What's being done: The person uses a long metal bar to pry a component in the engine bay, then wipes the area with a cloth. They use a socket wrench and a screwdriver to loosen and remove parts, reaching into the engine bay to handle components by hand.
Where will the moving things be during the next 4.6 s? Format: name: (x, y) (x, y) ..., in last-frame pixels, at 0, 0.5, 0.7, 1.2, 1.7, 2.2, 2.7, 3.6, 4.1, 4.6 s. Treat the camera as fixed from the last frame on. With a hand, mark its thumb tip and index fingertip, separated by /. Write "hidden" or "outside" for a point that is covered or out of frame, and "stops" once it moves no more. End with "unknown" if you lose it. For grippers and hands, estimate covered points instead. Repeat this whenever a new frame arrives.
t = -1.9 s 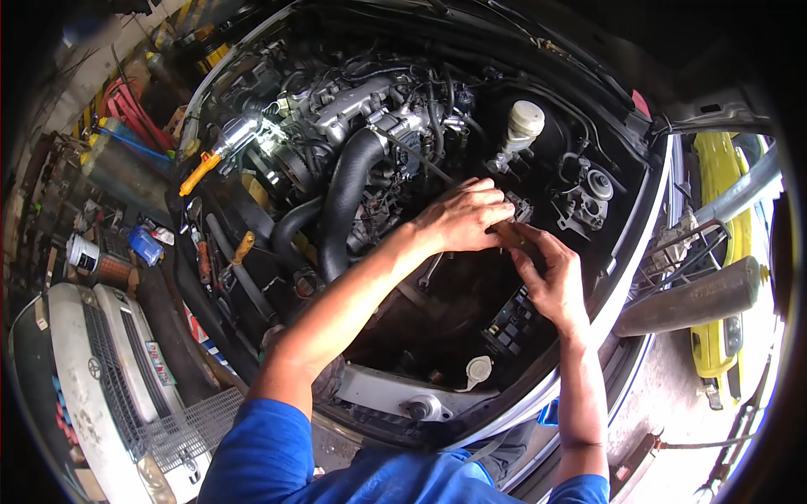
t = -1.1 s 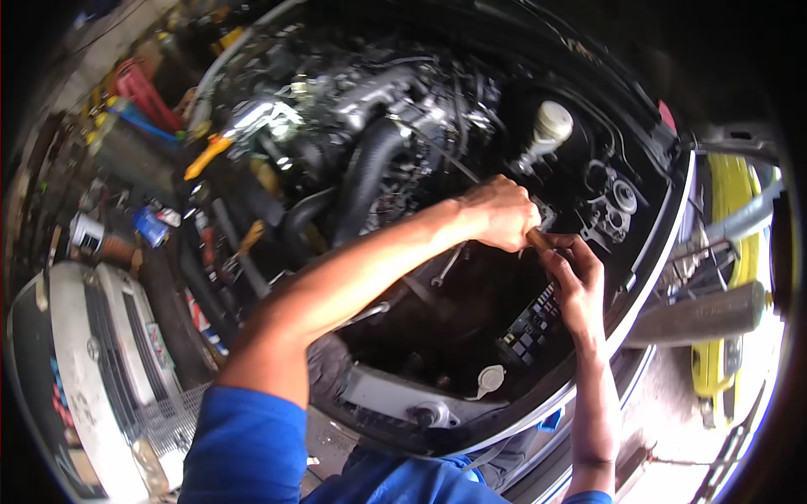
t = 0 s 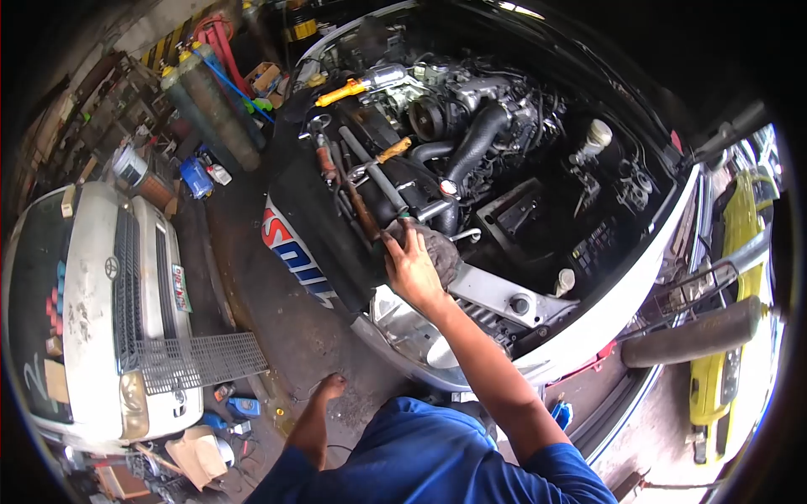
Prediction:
ratchet wrench with yellow handle: (382, 157) (382, 157) (382, 157) (383, 154) (355, 172) (420, 182) (528, 326) (525, 342) (523, 344) (521, 347)
steel socket extension bar: hidden hidden hidden hidden hidden (412, 192) (491, 312) (491, 324) stops
left hand: (349, 383)/(344, 382) (326, 273)/(326, 270) (326, 217)/(325, 211) (331, 180)/(330, 175) (351, 168)/(356, 157) (395, 184)/(416, 175) (476, 212)/(480, 207) (435, 234)/(445, 231) (435, 241)/(437, 236) (432, 238)/(437, 230)
right hand: (391, 259)/(386, 232) (452, 324)/(455, 310) (424, 295)/(425, 284) (370, 166)/(362, 158) (353, 179)/(363, 172) (392, 187)/(421, 181) (530, 331)/(517, 330) (520, 347)/(508, 345) (516, 350)/(507, 348) (512, 351)/(504, 350)

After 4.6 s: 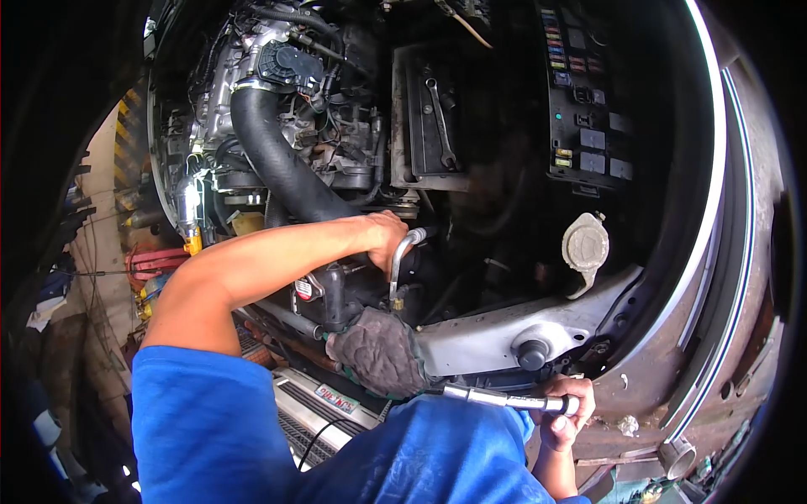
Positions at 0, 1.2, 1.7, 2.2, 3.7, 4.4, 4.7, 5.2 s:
ratchet wrench with yellow handle: (566, 403) (560, 399) (255, 376) (271, 328) hidden hidden hidden hidden
steel socket extension bar: (502, 399) (509, 390) (282, 400) (235, 319) hidden hidden hidden hidden
left hand: (384, 279)/(383, 255) (388, 207)/(387, 187) (218, 333)/(219, 321) (255, 343)/(251, 327) (437, 258)/(426, 265) (444, 273)/(441, 284) (440, 263)/(439, 269) (440, 258)/(433, 266)
right hand: (551, 425)/(555, 390) (554, 421)/(558, 388) (281, 418)/(271, 382) (269, 363)/(265, 352) (559, 397)/(567, 384) (554, 393)/(561, 377) (556, 398)/(565, 381) (561, 408)/(573, 388)

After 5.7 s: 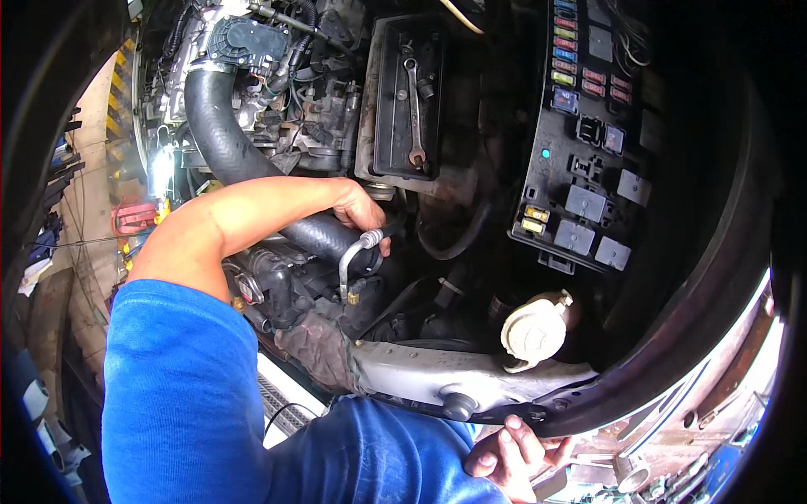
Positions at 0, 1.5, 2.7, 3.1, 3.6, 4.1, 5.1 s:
ratchet wrench with yellow handle: hidden (236, 315) (236, 315) (236, 315) (236, 315) (236, 315) (247, 302)
grey and green cloth: (322, 352) (322, 352) (322, 352) (322, 352) (322, 352) (311, 353) (174, 322)
steel socket extension bar: hidden hidden hidden hidden hidden (176, 354) (184, 338)
left hand: (387, 252)/(379, 257) (374, 271)/(364, 259) (362, 275)/(355, 252) (361, 275)/(356, 251) (313, 234)/(313, 176) (182, 382)/(209, 352) (164, 355)/(163, 347)
right hand: (492, 457)/(503, 435) (492, 453)/(500, 429) (485, 447)/(494, 426) (487, 448)/(497, 426) (495, 457)/(530, 446) (306, 378)/(296, 364) (209, 347)/(208, 326)

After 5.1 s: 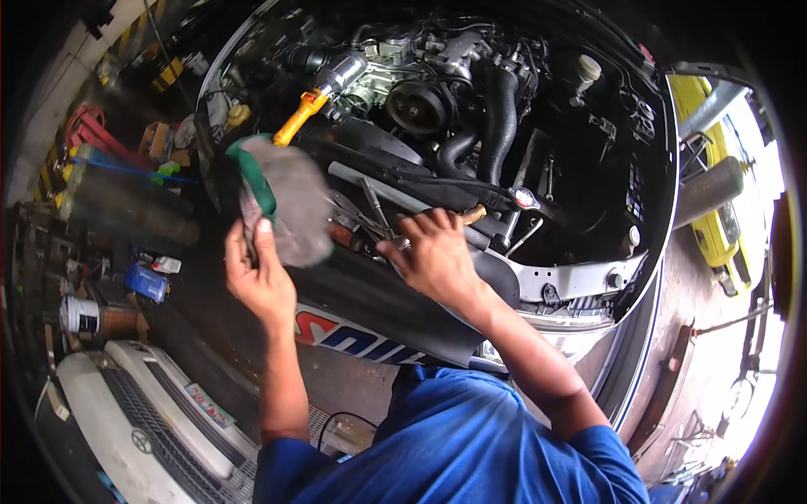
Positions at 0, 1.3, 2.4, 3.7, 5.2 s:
ratchet wrench with yellow handle: (462, 220) (396, 233) (431, 250) stops
grey and green cloth: (285, 199) (322, 201) stops
left hand: (262, 224)/(258, 212) (385, 226)/(410, 214) (504, 226)/(499, 234) (506, 240)/(500, 235) (497, 245)/(493, 240)
right hand: (385, 248)/(405, 220) (421, 241)/(433, 191) (542, 242)/(540, 244) (536, 242)/(531, 243) (519, 250)/(518, 252)

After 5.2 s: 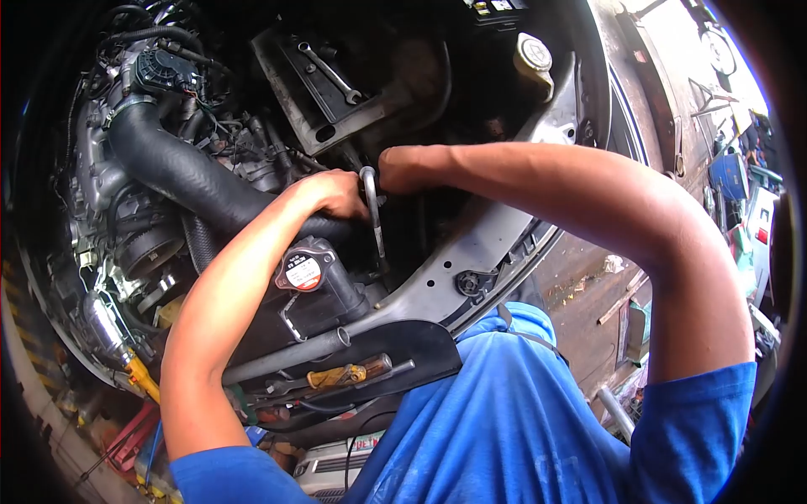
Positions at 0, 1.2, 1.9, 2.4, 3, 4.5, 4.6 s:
left hand: (364, 222)/(357, 205) (355, 202)/(347, 197) (377, 210)/(363, 195) (366, 194)/(356, 191) (365, 234)/(360, 210) (371, 234)/(354, 200) (374, 235)/(358, 199)
right hand: (391, 196)/(393, 191) (397, 178)/(393, 174) (460, 147)/(468, 128) stops

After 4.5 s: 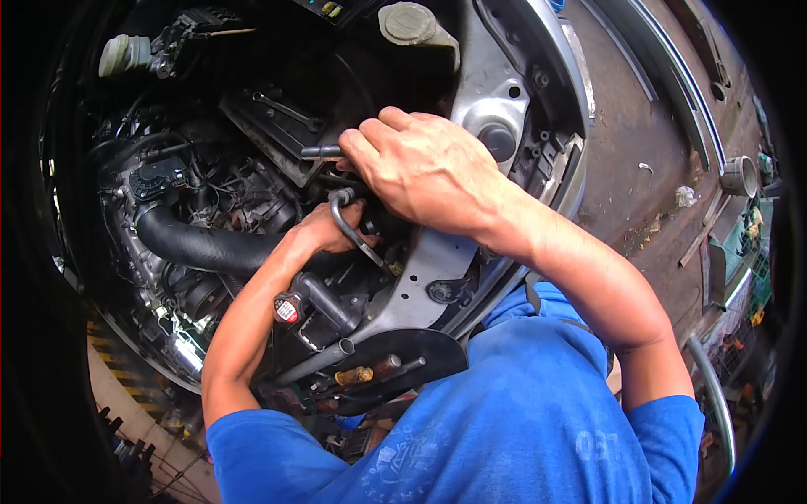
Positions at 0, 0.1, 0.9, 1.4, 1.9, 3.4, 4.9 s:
steel socket extension bar: (328, 151) (328, 152) (330, 152) (317, 178) (326, 208) (376, 180) hidden
left hand: (374, 242)/(357, 211) (375, 243)/(359, 210) (369, 247)/(363, 216) (230, 363)/(245, 318) (334, 441)/(317, 437) (407, 383)/(378, 379) (342, 217)/(350, 203)
right hand: (372, 173)/(373, 151) (372, 172)/(373, 150) (369, 166)/(370, 150) (347, 180)/(366, 165) (349, 201)/(365, 178) (388, 178)/(392, 164) (368, 202)/(391, 195)

